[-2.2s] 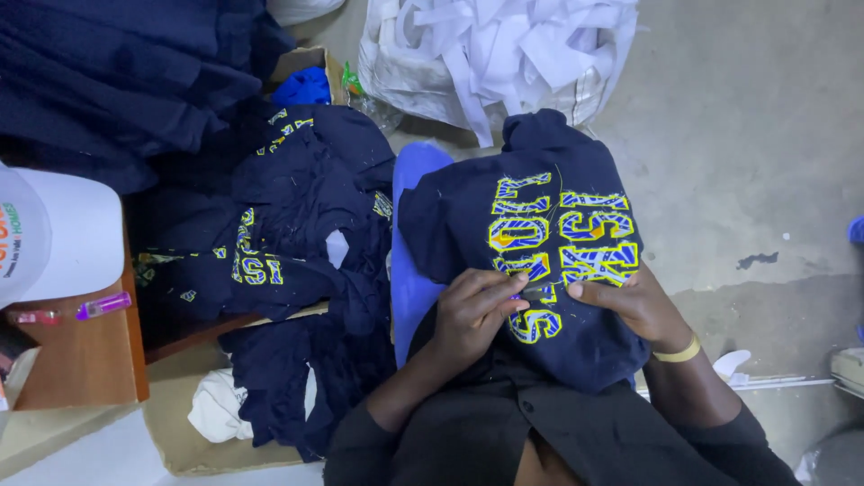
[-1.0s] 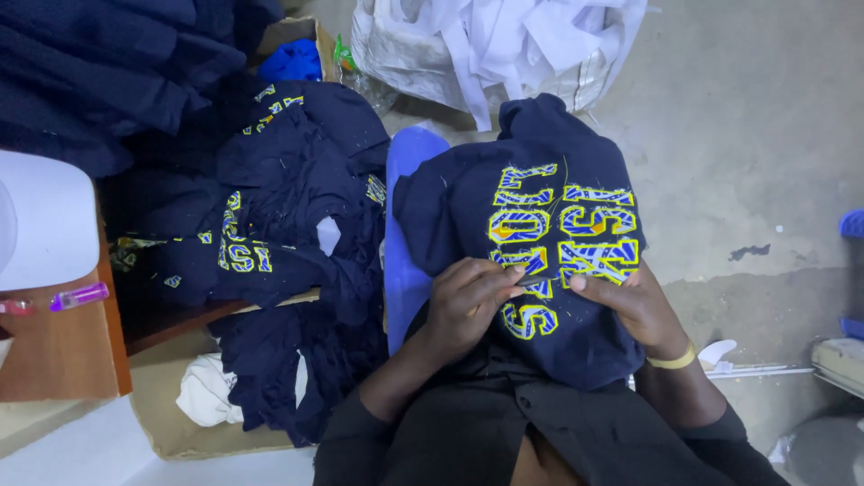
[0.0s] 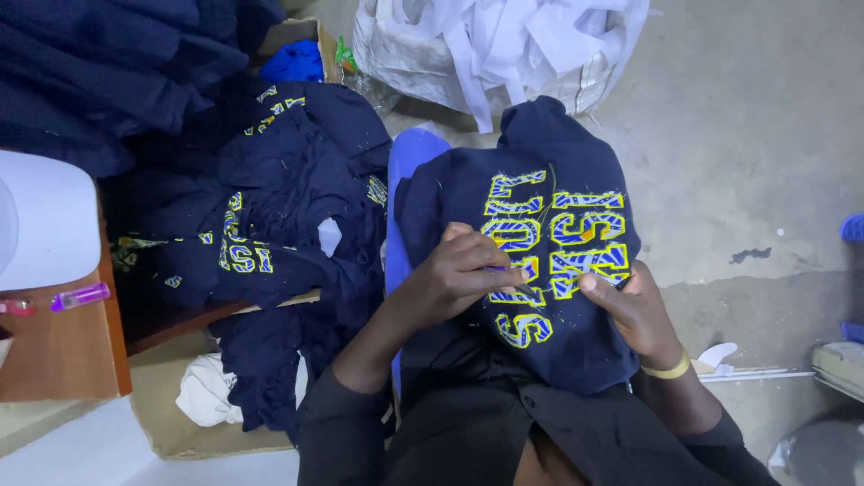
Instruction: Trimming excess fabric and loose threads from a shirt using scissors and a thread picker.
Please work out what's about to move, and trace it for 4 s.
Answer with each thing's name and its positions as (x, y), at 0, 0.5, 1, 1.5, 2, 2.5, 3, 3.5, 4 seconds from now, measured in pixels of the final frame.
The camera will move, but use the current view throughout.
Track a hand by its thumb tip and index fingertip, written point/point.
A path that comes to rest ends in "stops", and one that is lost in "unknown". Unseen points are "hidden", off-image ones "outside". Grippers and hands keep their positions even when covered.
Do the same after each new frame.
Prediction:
navy shirt with ISK LIONS lettering: (532, 239) (529, 239) (528, 238) (547, 216) (550, 220) (552, 229) (548, 232) (547, 232) hidden
left hand: (512, 290)/(525, 278) (523, 288)/(535, 270) (521, 287)/(534, 271) (537, 285)/(521, 254) (539, 282)/(525, 263) (516, 273)/(518, 245) (516, 278)/(524, 254) (513, 280)/(523, 258) (513, 276)/(519, 261)
right hand: (578, 271)/(568, 271) (557, 278)/(557, 273) (556, 278)/(553, 269) (575, 242)/(583, 225) (584, 253)/(588, 230) (587, 260)/(587, 239) (587, 271)/(585, 251) (596, 268)/(581, 235) unknown

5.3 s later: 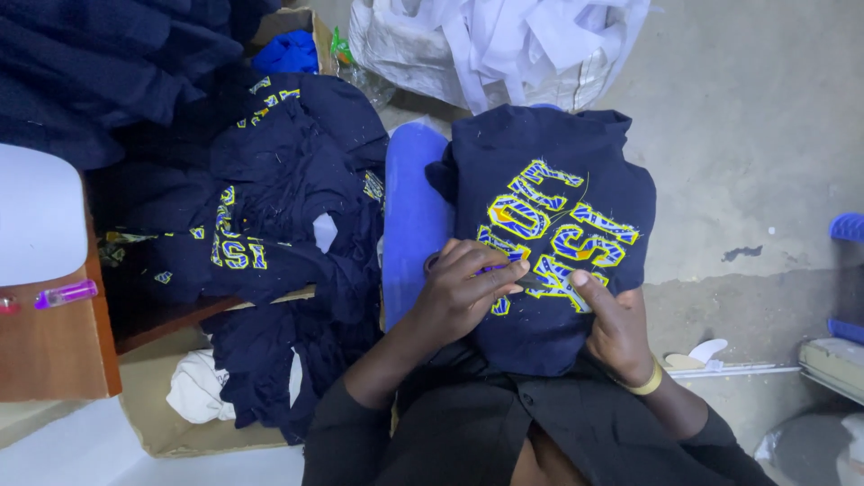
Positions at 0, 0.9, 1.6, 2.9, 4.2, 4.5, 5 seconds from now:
purple-handled thread snips: (504, 271) (526, 296) (531, 294) (520, 298) (498, 285) (501, 287) (504, 290)
left hand: (519, 284)/(528, 266) (537, 305)/(536, 275) (541, 299)/(537, 279) (529, 278)/(536, 272) (517, 284)/(503, 231) (516, 288)/(507, 255) (521, 285)/(515, 259)

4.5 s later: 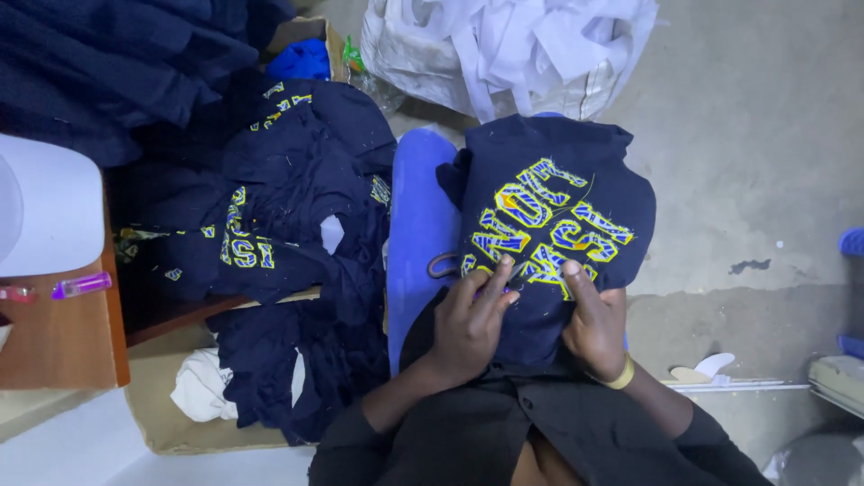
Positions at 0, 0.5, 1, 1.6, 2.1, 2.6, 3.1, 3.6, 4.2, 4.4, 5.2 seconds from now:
purple-handled thread snips: (504, 290) (507, 293) (509, 294) (496, 256) (507, 262) (508, 262) (501, 270) (499, 273) (498, 268) (505, 289) (502, 266)
left hand: (519, 292)/(511, 259) (524, 288)/(518, 263) (524, 291)/(520, 263) (498, 272)/(512, 255) (504, 275)/(527, 267) (507, 276)/(528, 264) (512, 282)/(522, 260) (512, 285)/(519, 260) (513, 288)/(517, 257) (517, 300)/(522, 270) (501, 277)/(520, 267)
right hand: (563, 272)/(576, 241) (550, 275)/(562, 244) (545, 277)/(556, 244) (554, 272)/(565, 240) (556, 273)/(565, 240) (561, 273)/(569, 241) (568, 269)/(573, 238) (564, 274)/(568, 244) (570, 271)/(571, 241) stops

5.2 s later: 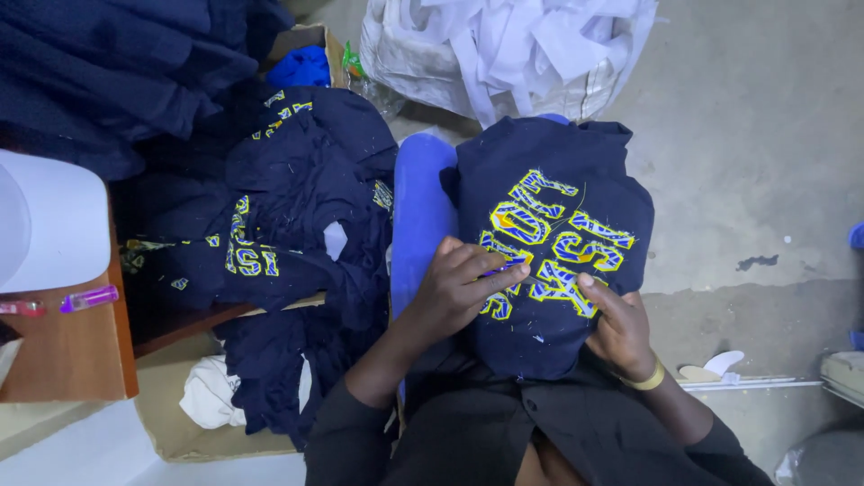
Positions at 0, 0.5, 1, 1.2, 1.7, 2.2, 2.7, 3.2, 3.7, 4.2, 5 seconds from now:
purple-handled thread snips: (508, 269) (510, 270) (515, 267) (515, 272) (522, 274) (520, 270) (516, 261) stops
left hand: (508, 280)/(527, 270) (516, 286)/(533, 270) (527, 284)/(539, 259) (525, 283)/(539, 262) (525, 283)/(543, 270) (529, 285)/(540, 260) (524, 272)/(541, 250) (527, 269)/(543, 253) (521, 268)/(539, 256) (525, 264)/(540, 247) (524, 266)/(538, 246)
right hand: (580, 276)/(577, 247) (581, 279)/(577, 250) (584, 278)/(579, 249) (588, 279)/(581, 249) (591, 279)/(584, 252) (598, 275)/(589, 248) (603, 276)/(592, 249) (598, 280)/(585, 255) (595, 280)/(581, 255) (598, 283)/(582, 258) (610, 279)/(592, 255)

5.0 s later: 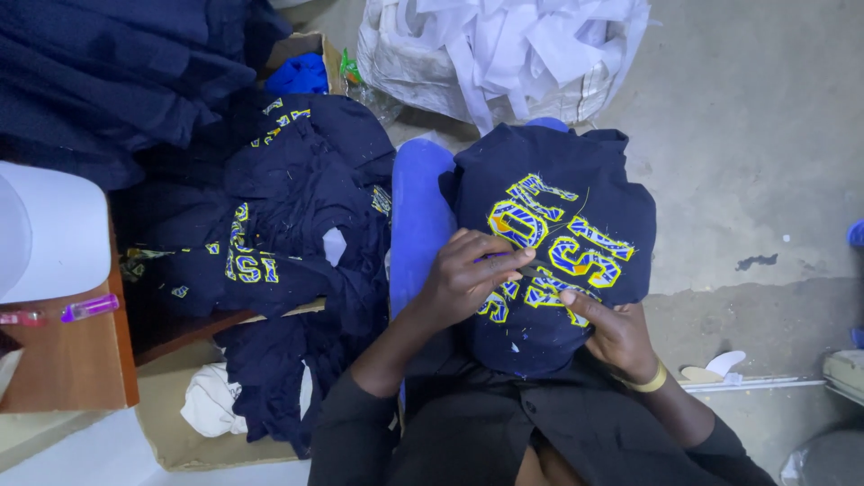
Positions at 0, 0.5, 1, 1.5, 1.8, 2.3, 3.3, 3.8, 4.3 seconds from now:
purple-handled thread snips: (513, 262) (515, 264) (524, 264) (525, 262) (531, 266) (534, 264) (543, 275) stops
left hand: (520, 272)/(532, 253) (519, 274)/(535, 262) (534, 280)/(552, 260) (532, 277)/(548, 256) (536, 276)/(556, 265) (540, 282)/(558, 264) (545, 285)/(567, 276) (550, 296)/(568, 275) (559, 294)/(572, 267)
right hand: (605, 284)/(587, 261) (606, 288)/(587, 265) (617, 277)/(596, 249) (614, 272)/(603, 241) (609, 263)/(593, 235) (620, 268)/(600, 238) (627, 271)/(611, 237) (631, 262)/(611, 230) (650, 261)/(602, 252)

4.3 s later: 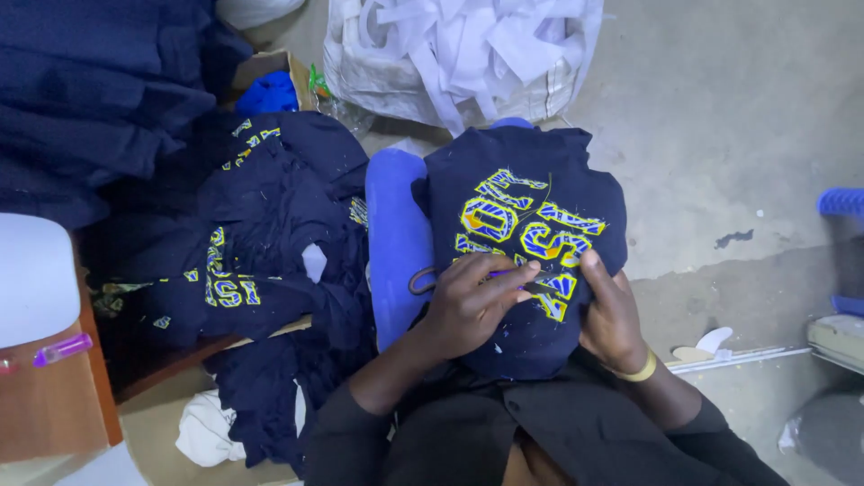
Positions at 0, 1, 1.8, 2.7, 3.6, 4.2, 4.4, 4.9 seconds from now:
purple-handled thread snips: (513, 278) (524, 281) (532, 282) (528, 278) (519, 272) (530, 289) (562, 315) (517, 272)
left hand: (527, 292)/(536, 265) (529, 289)/(542, 273) (538, 292)/(558, 274) (532, 293)/(550, 277) (527, 289)/(542, 267) (542, 298)/(554, 277) (564, 321)/(573, 304) (529, 283)/(534, 257)
right hand: (616, 251)/(571, 246) (599, 262)/(569, 248) (598, 271)/(571, 249) (593, 273)/(564, 251) (592, 272)/(560, 257) (623, 254)/(572, 230) (601, 218)/(591, 211) (592, 257)/(584, 227)

